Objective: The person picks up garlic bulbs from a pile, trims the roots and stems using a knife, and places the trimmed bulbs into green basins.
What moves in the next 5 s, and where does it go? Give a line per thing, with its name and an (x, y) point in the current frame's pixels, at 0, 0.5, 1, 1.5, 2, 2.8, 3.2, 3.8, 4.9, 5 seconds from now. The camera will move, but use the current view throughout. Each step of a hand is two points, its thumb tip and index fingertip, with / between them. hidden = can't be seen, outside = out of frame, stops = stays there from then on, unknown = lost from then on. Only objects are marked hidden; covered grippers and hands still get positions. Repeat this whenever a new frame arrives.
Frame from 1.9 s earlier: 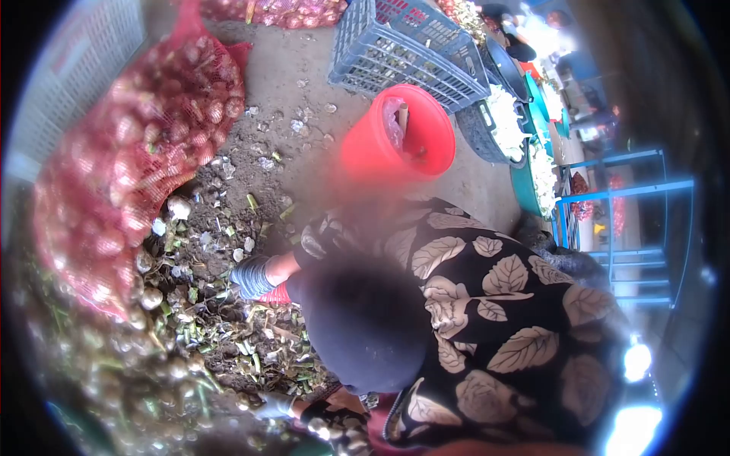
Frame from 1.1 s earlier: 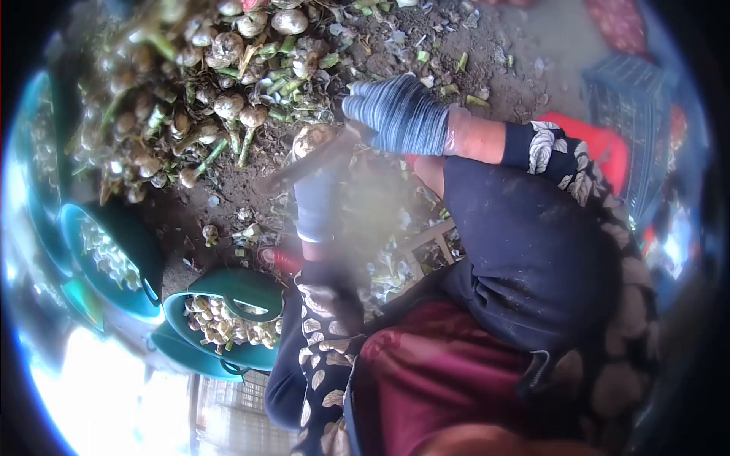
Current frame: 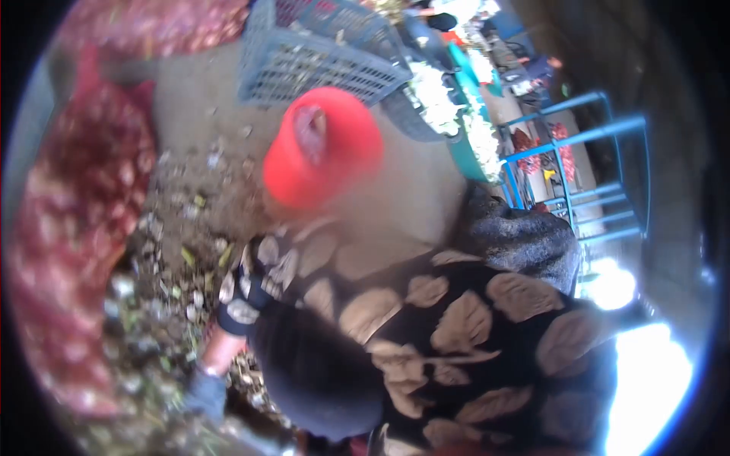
knife with wooden handle: hidden (222, 418) (220, 417) hidden hidden (201, 417) (181, 371) (189, 380) (153, 343) (166, 363)
garlic bulb with stem: hidden (212, 408) hidden hidden hidden (221, 432) outside hidden hidden hidden
garlic bulb with stem: (191, 425) (191, 425) (191, 425) (191, 425) (191, 425) (191, 425) (191, 425) (196, 425) (237, 447) (232, 441)
left hand: (209, 382)/(192, 384) (223, 389)/(208, 395) (221, 411)/(210, 411) (218, 344)/(201, 334) (298, 300)/(270, 277) (213, 429)/(211, 423) outside (195, 412)/(191, 429) (234, 440)/(228, 435) (229, 431)/(218, 432)
right hand: (192, 378)/(178, 363) (218, 381)/(202, 376) (215, 389)/(207, 386) (267, 319)/(266, 312) (307, 317)/(308, 311) (208, 410)/(196, 403) (198, 366)/(194, 352) (191, 361)/(193, 358) (164, 341)/(164, 331) (170, 357)/(165, 346)

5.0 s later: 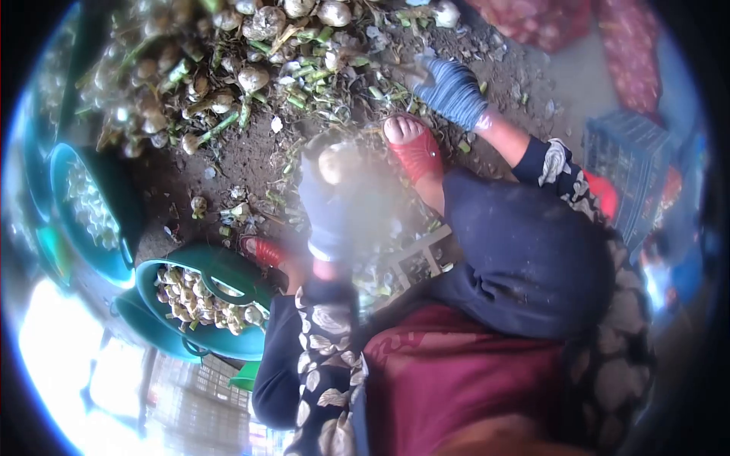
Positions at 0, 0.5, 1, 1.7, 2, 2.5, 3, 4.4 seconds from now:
knife with wooden handle: (396, 67) (357, 117) (372, 71) (314, 154) (318, 152) (338, 145) (324, 127) (305, 153)
garlic bulb with stem: (252, 78) (252, 78) (252, 78) (323, 127) (326, 127) (336, 160) hidden hidden
garlic bulb with long green stem: (190, 144) (190, 144) (190, 144) (190, 144) (190, 144) (190, 144) (190, 144) (309, 132)
left hand: (357, 159)/(332, 138) (320, 208)/(325, 203) (272, 96)/(230, 90) (345, 137)/(335, 124) (353, 137)/(349, 132) (359, 160)/(349, 144) (367, 166)/(377, 147) (334, 143)/(331, 133)
right hand: (412, 75)/(420, 69) (407, 106)/(411, 103) (397, 88)/(404, 76) (371, 122)/(365, 109) (375, 124)/(367, 110) (373, 136)/(374, 124) (368, 109)/(368, 97) (355, 126)/(348, 110)

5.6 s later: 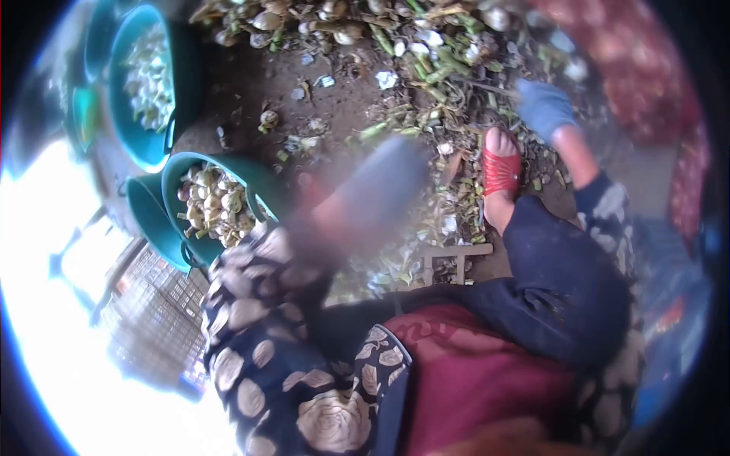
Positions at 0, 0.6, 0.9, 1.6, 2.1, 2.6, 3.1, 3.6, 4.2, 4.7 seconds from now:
knife with wooden handle: (488, 87) hidden hidden hidden (506, 107) (451, 127) (485, 104) (477, 113) (446, 145) (527, 100)
garlic bulb with stem: (348, 34) (348, 34) (348, 34) (357, 50) (362, 61) (451, 111) (461, 144) (455, 133) (454, 126) hidden
left hand: (407, 180)/(408, 176) (271, 118)/(262, 119) (225, 149)/(224, 139) (338, 39)/(335, 29) (372, 69)/(351, 49) (480, 145)/(473, 118) (493, 158)/(486, 131) (498, 152)/(467, 114) (500, 159)/(468, 111) (493, 158)/(478, 119)
right hand: (520, 101)/(526, 95) (523, 113)/(528, 108) (523, 121)/(529, 116) (523, 123)/(529, 119) (510, 125)/(516, 114) (510, 140)/(507, 112) (514, 120)/(513, 102) (515, 135)/(526, 124) (500, 145)/(501, 125) (529, 114)/(536, 112)

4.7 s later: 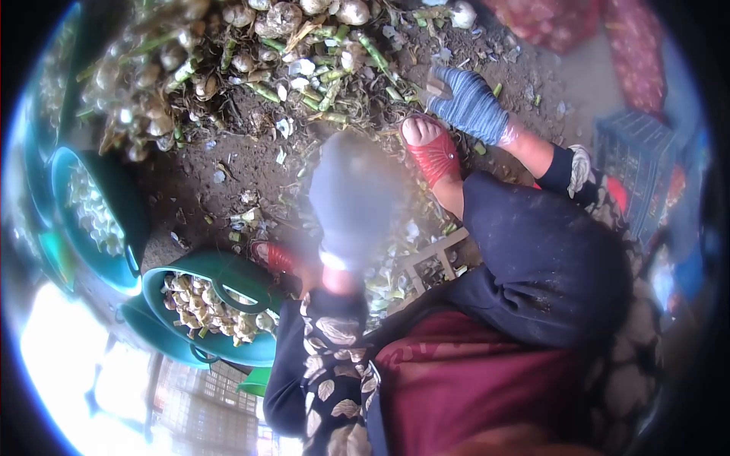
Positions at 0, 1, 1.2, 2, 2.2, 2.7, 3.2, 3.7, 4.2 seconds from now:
knife with wooden handle: (413, 80) (399, 92) (400, 99) (312, 115) (302, 156) (306, 173) (391, 66) (349, 115) (391, 74)
garlic bulb with stem: hidden hidden hidden (259, 128) (302, 124) (306, 138) (321, 160) hidden hidden
left hand: (395, 166)/(361, 135) (197, 210)/(193, 199) (154, 97)/(141, 128) (269, 143)/(267, 115) (328, 150)/(299, 117) (315, 130)/(303, 120) (328, 183)/(331, 134) (329, 204)/(330, 195) (206, 117)/(218, 112)
right hand: (422, 93)/(430, 87) (424, 108)/(427, 94) (424, 114)/(430, 102) (369, 103)/(352, 66) (361, 104)/(347, 84) (367, 115)/(348, 94) (404, 75)/(415, 68) (397, 106)/(402, 99) (409, 88)/(412, 75)

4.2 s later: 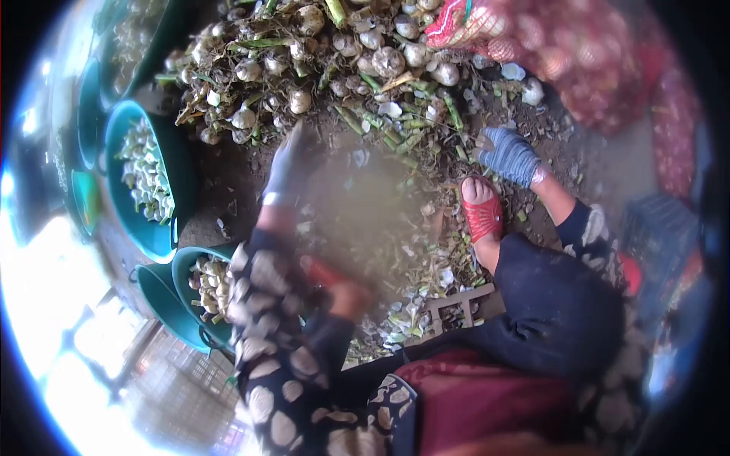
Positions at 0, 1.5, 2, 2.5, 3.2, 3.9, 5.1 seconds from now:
knife with wooden handle: (465, 137) (457, 144) (456, 139) (471, 147) (485, 156) (473, 156) (417, 214)
garlic bulb with stem: (299, 100) (424, 233) (390, 198) hidden hidden hidden hidden
large garlic bulb with stem: hidden hidden hidden hidden hidden (293, 129) (407, 188)
garlic bulb with pale curved stem: hidden hidden hidden hidden hidden (353, 144) (370, 141)
left hand: (300, 130)/(309, 128) (446, 221)/(436, 195) (434, 213)/(447, 187) (326, 266)/(329, 252) (307, 110)/(273, 98) (320, 131)/(290, 127) (424, 211)/(388, 172)
right hand: (478, 153)/(482, 142) (471, 154)/(474, 147) (476, 150)/(478, 139) (513, 149)/(517, 144) (493, 167)/(498, 154) (480, 168)/(484, 154) (468, 187)/(459, 153)

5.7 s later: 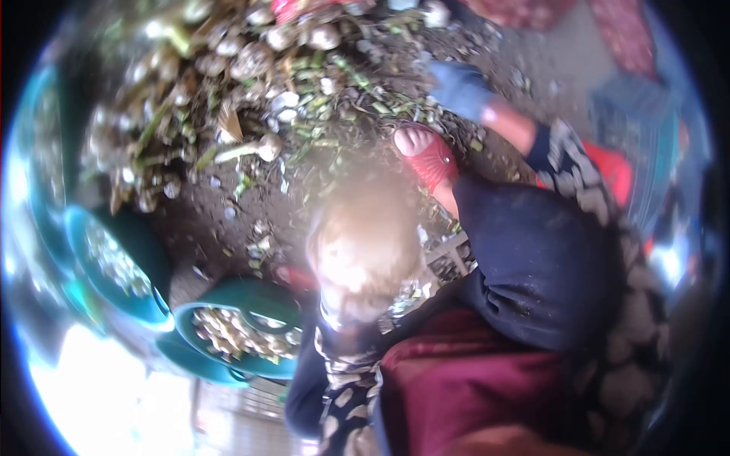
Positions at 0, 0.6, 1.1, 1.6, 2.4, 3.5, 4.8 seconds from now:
knife with wooden handle: (339, 154) (344, 102) (344, 124) (398, 109) (373, 107) (334, 222) (340, 132)
large garlic bulb with stem: (363, 237) (377, 191) (360, 184) (254, 282) hidden hidden hidden
garlic bulb with stem: (228, 134) (228, 134) (228, 134) (228, 134) (241, 138) (331, 184) (358, 180)
left hand: (315, 247)/(320, 208) (302, 181)/(295, 164) (348, 170)/(368, 164) (272, 274)/(264, 272) (254, 129)/(233, 138) (367, 189)/(338, 167) (350, 164)/(364, 168)
right hand: (424, 87)/(429, 77) (399, 181)/(374, 162) (386, 131)/(379, 106) (418, 117)/(429, 106) (407, 127)/(412, 117) (383, 158)/(363, 139) (379, 134)/(386, 121)

